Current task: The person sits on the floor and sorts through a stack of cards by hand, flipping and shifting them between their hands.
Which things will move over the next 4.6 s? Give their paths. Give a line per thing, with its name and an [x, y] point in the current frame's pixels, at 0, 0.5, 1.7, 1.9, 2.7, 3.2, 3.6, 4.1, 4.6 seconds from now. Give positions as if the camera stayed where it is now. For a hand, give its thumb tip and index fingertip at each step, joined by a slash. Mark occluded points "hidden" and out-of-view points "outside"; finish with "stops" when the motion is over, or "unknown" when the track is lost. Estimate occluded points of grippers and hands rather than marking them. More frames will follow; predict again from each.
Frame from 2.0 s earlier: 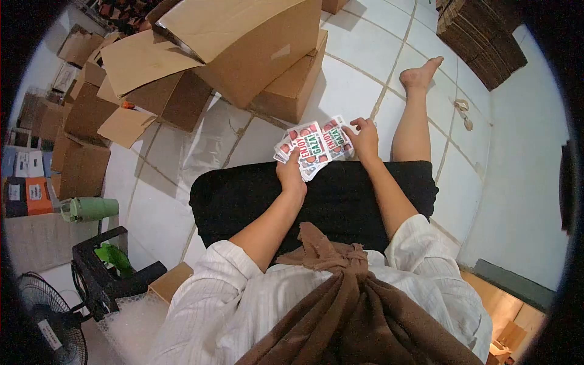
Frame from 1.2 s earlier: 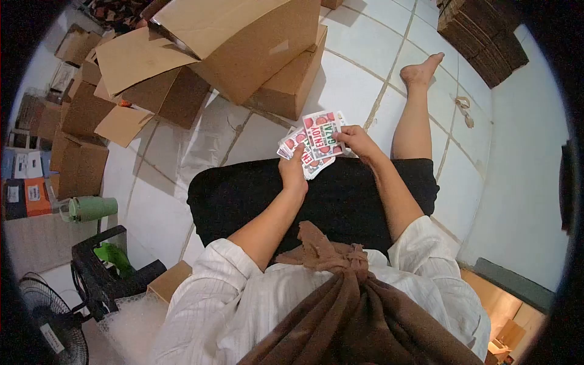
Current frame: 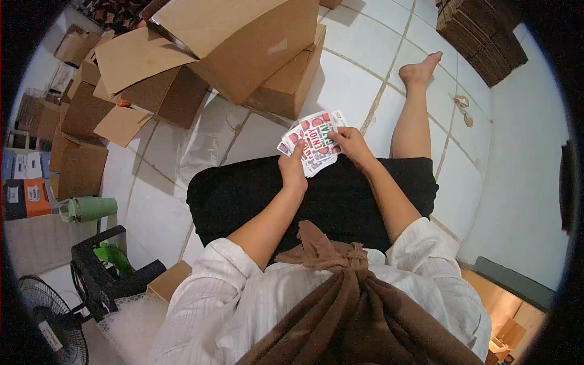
stack of printed cards: [304, 151] [302, 147] [301, 146] [305, 147] [304, 147] [300, 142] [303, 142] [294, 145] [303, 145]
pink printed card: [319, 134] [331, 131] hidden hidden hidden hidden hidden hidden hidden
orange printed card: hidden hidden hidden hidden [310, 145] [335, 122] [336, 134] hidden hidden
orange printed card: hidden hidden hidden hidden hidden [304, 135] [307, 137] [335, 123] [336, 126]
left hand: [302, 141]/[299, 136] [295, 143]/[290, 139] [294, 144]/[289, 139] [299, 143]/[294, 138] [300, 141]/[296, 137] [294, 140]/[290, 138] [296, 140]/[291, 135] [290, 141]/[281, 138] [301, 141]/[296, 136]
right hand: [328, 134]/[326, 138] [340, 126]/[344, 134] [344, 122]/[355, 122] [322, 139]/[329, 138] [319, 140]/[327, 139] [341, 125]/[341, 131] [333, 126]/[341, 121] [343, 122]/[344, 128] [318, 139]/[325, 142]

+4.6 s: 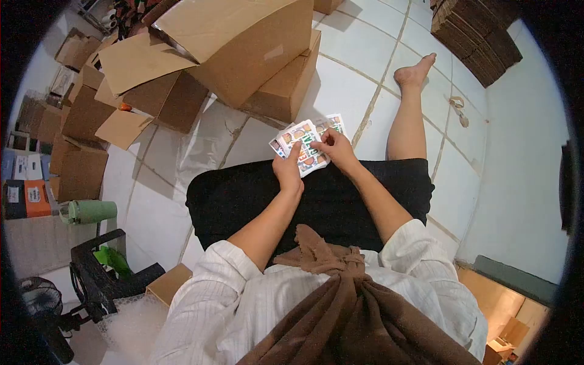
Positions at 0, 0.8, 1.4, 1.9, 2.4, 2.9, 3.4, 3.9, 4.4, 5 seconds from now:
stack of printed cards: [300, 148] [292, 145] [316, 151] [303, 141] [301, 142] [304, 141] [310, 144] [287, 143] [298, 144] [288, 145]
orange printed card: hidden hidden hidden hidden hidden hidden [312, 146] [332, 126] hidden hidden
left hand: [298, 144]/[293, 139] [283, 145]/[285, 141] [308, 145]/[310, 140] [292, 141]/[295, 135] [289, 141]/[295, 135] [292, 142]/[294, 132] [298, 142]/[302, 136] [280, 145]/[284, 138] [297, 144]/[295, 139] [289, 144]/[282, 137]
right hand: [314, 142]/[321, 145] [338, 127]/[341, 137] [340, 124]/[339, 132] [343, 125]/[346, 132] [340, 127]/[347, 136] [356, 119]/[360, 126] [344, 117]/[360, 124] [342, 119]/[341, 120] [320, 134]/[323, 133] [314, 134]/[324, 130]

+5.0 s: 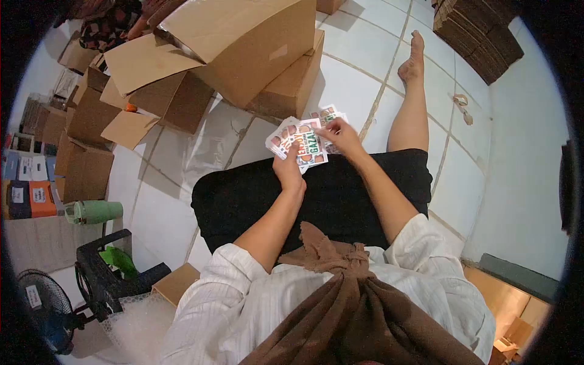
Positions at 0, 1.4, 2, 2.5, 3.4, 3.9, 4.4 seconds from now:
right hand: [319, 133]/[328, 128] [345, 127]/[347, 126] [330, 131]/[329, 133] [332, 124]/[341, 123] [329, 124]/[336, 123] [342, 125]/[342, 128] [314, 141]/[323, 141]

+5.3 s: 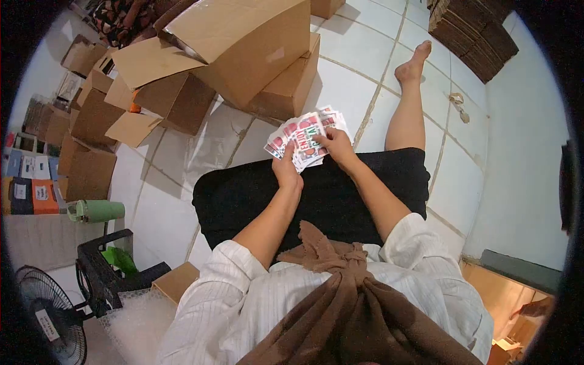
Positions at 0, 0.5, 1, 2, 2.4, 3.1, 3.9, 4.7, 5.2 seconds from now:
stack of printed cards: [294, 144] [296, 141] [294, 145] [295, 145] [292, 142] [289, 143] [303, 141] stops
left hand: [292, 141]/[287, 137] [292, 142]/[286, 138] [295, 143]/[289, 138] [297, 142]/[291, 137] [287, 144]/[280, 139] [286, 147]/[278, 142] [303, 142]/[297, 137] stops
right hand: [313, 136]/[315, 139] [330, 125]/[332, 132] [325, 131]/[323, 137] [321, 130]/[321, 135] [341, 122]/[346, 123] [326, 121]/[326, 130] [328, 122]/[331, 128] [346, 124]/[350, 121] [335, 125]/[338, 124]

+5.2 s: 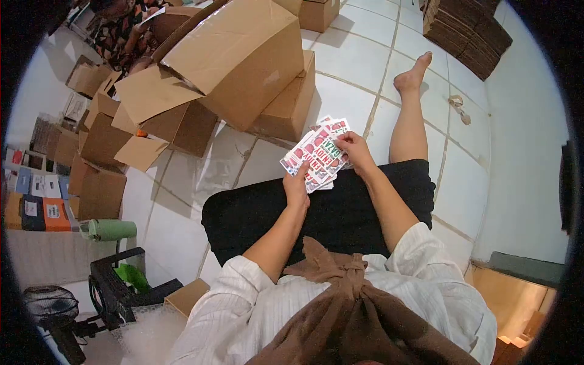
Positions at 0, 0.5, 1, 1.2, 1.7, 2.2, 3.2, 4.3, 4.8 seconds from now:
right hand: [335, 142]/[337, 141] [351, 139]/[359, 128] [331, 145]/[332, 148] [345, 139]/[346, 143] [321, 148]/[327, 147] [350, 143]/[360, 138] [338, 139]/[349, 134] [328, 143]/[336, 143] [329, 146]/[329, 149]

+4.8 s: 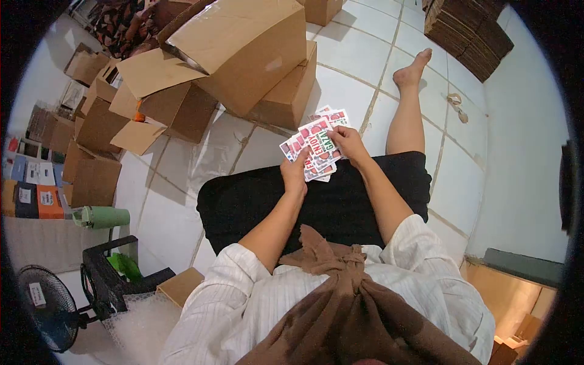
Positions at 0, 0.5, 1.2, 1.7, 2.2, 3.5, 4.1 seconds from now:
stack of printed cards: [307, 154] [300, 149] [300, 152] [301, 150] [304, 143] [284, 148] [299, 146]
left hand: [307, 148]/[302, 143] [295, 149]/[291, 146] [297, 146]/[293, 144] [300, 147]/[295, 141] [307, 146]/[312, 142] [285, 155]/[285, 153] [306, 152]/[305, 149]
right hand: [328, 134]/[327, 138] [346, 130]/[348, 134] [348, 128]/[350, 135] [315, 145]/[328, 142] [335, 129]/[334, 131] [353, 131]/[354, 135] [325, 140]/[329, 142]

